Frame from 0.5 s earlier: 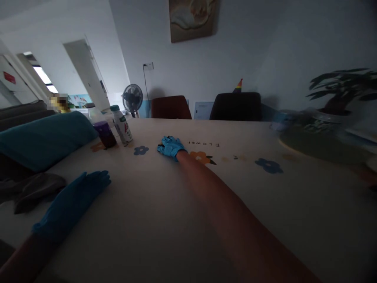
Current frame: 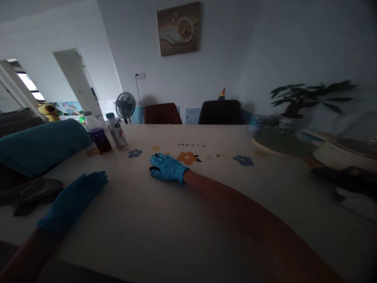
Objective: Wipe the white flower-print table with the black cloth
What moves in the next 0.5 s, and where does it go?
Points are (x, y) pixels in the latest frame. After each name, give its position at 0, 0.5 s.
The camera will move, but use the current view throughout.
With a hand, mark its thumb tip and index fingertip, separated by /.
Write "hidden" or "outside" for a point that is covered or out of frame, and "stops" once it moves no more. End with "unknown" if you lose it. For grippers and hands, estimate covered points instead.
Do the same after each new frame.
black cloth: (154, 168) (149, 199)
left hand: (88, 191)/(106, 172) (98, 186)/(109, 176)
right hand: (149, 173)/(148, 161) (140, 211)/(132, 188)

